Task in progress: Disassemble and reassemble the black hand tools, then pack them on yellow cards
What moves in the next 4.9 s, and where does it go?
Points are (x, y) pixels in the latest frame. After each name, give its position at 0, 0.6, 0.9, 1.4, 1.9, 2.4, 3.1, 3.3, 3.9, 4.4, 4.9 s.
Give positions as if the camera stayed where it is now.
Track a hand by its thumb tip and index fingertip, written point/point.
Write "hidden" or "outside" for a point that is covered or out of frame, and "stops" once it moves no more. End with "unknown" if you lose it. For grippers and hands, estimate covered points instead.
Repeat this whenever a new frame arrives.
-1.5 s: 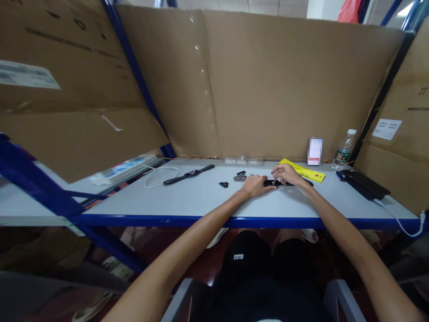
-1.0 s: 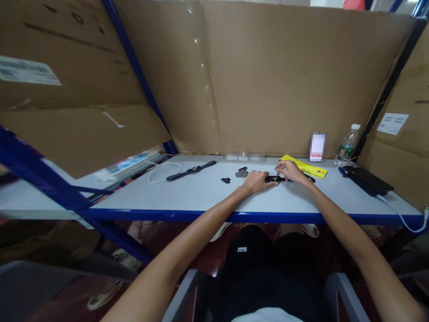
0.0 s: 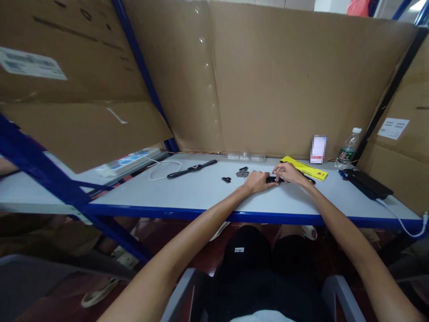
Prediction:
right hand: (274, 174)/(273, 176) (275, 173)/(273, 175) (273, 173)/(272, 176) (273, 173)/(272, 175) (275, 172)/(273, 174) (278, 173)/(272, 175) (273, 179)/(272, 178) (273, 178)/(272, 179) (273, 178)/(270, 177) (284, 163)/(284, 164) (282, 163)/(283, 170)

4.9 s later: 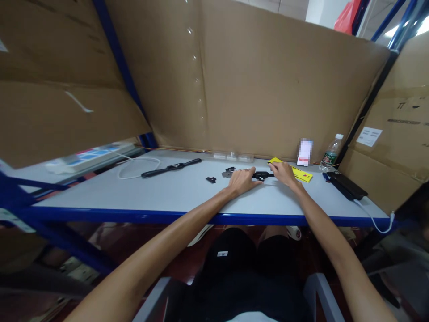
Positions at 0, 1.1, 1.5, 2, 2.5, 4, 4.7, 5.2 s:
black two-handled hand tool: (261, 174) (260, 174) (261, 175) (226, 158) (184, 168) stops
left hand: (262, 182)/(254, 174) (264, 182)/(252, 178) (264, 181)/(252, 178) (228, 166)/(214, 166) (191, 172)/(174, 178) (239, 172)/(242, 168) (226, 176)/(224, 168) (228, 176)/(233, 173)
right hand: (270, 164)/(271, 170) (267, 165)/(272, 174) (267, 165)/(272, 174) (276, 158)/(276, 166) (281, 158)/(281, 166) (272, 167)/(272, 170) (272, 169)/(275, 172) (272, 170)/(274, 174)

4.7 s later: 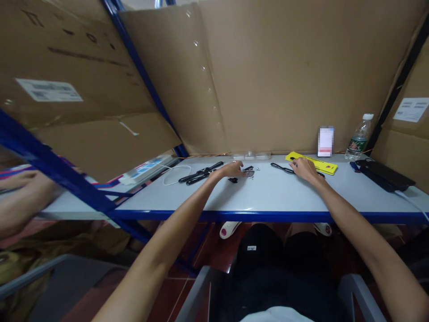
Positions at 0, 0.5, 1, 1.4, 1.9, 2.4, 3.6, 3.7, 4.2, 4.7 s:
black two-handled hand tool: (289, 171) (289, 171) (293, 170) (281, 175) (285, 173) (266, 173) (270, 179) (272, 180) (278, 178) (275, 178)
gray metal blade plate: (247, 174) (248, 172) (254, 164) (279, 166) (286, 163) (281, 161) (291, 160) (292, 160) (291, 160) (288, 169)
left hand: (247, 175)/(244, 168) (248, 175)/(252, 172) (255, 166)/(253, 162) (284, 166)/(278, 162) (282, 180)/(278, 176) (270, 178)/(272, 174) (267, 172)/(272, 169) (265, 174)/(274, 167) (272, 174)/(278, 173) (275, 178)/(275, 173)
right hand: (290, 164)/(294, 167) (290, 165)/(294, 169) (286, 167)/(291, 171) (281, 163)/(283, 167) (289, 162)/(290, 163) (283, 160)/(281, 157) (292, 158)/(289, 155) (293, 157)/(291, 154) (291, 157)/(289, 153) (288, 164)/(286, 164)

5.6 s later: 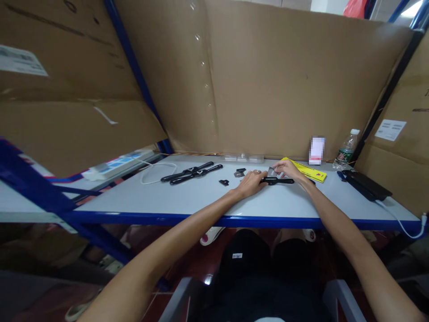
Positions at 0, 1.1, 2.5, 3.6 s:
gray metal blade plate: (271, 173) (272, 180) (273, 182) (277, 178)
right hand: (275, 171)/(273, 169) (272, 175)/(271, 176) (273, 176)/(271, 178) (274, 160)/(273, 161)

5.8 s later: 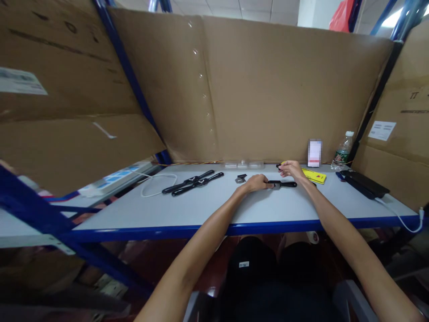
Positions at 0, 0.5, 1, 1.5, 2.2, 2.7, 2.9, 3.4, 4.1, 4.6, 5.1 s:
small black clamp cap: (279, 166) (274, 182) stops
left hand: (275, 187)/(265, 190) (268, 178)/(265, 188) (273, 184)/(265, 190) (274, 183)/(268, 186) (272, 183)/(268, 185) (273, 182)/(266, 189) (273, 182)/(266, 189) (272, 181)/(265, 189) stops
right hand: (277, 166)/(283, 166) (275, 181)/(274, 181) (276, 181)/(275, 180) (267, 170)/(266, 171) (251, 171)/(252, 169) (277, 179)/(277, 179) (277, 181)/(278, 181) (275, 183)/(276, 182) (275, 182)/(273, 183) stops

